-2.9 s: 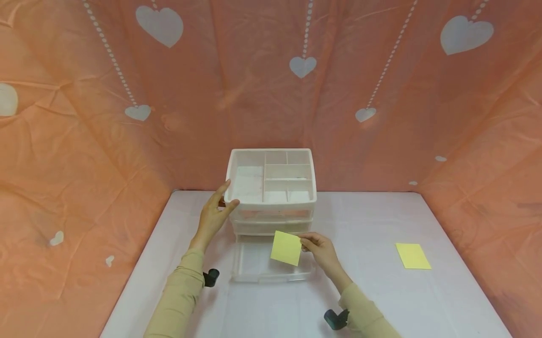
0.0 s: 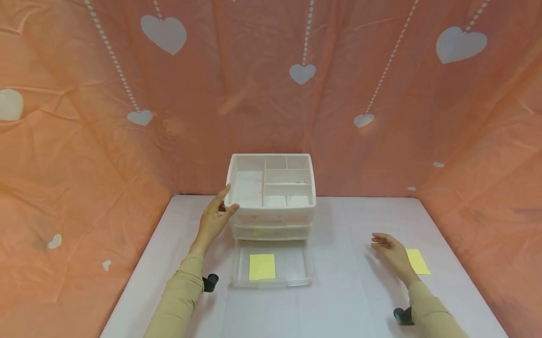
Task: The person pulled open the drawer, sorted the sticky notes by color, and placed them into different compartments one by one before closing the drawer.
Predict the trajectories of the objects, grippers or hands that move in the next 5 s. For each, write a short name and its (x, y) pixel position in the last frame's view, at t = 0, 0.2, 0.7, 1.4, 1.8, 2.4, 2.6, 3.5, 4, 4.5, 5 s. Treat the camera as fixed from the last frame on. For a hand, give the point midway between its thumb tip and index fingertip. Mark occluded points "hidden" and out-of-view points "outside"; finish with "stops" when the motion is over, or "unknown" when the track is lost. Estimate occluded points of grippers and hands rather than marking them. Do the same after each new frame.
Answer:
yellow sticky note pad: (416, 261) (416, 261) (411, 260) (415, 261) (415, 261) (411, 258) (408, 254) (370, 238) (338, 237) (305, 246) (294, 263)
right hand: (370, 239) (385, 244) (413, 259) (418, 271) (421, 268) (421, 265) (418, 260) (381, 238) (348, 233) (314, 240) (296, 253)

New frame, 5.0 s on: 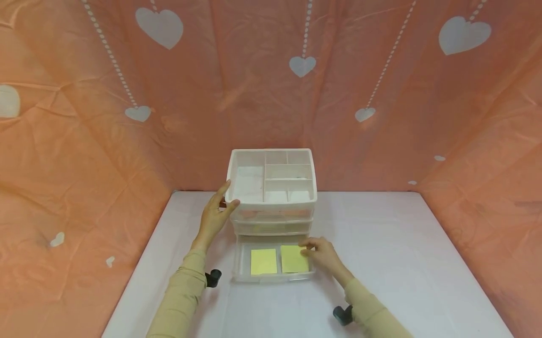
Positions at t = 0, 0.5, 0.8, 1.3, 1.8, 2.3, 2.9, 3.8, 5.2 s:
clear plastic drawer: (274, 260) (274, 260) (274, 260) (274, 260) (274, 260) (273, 261) (273, 254) (272, 236) (273, 237)
right hand: (297, 249) (293, 253) (293, 253) (291, 248) (280, 269) (273, 284) (271, 269) (270, 242) unknown

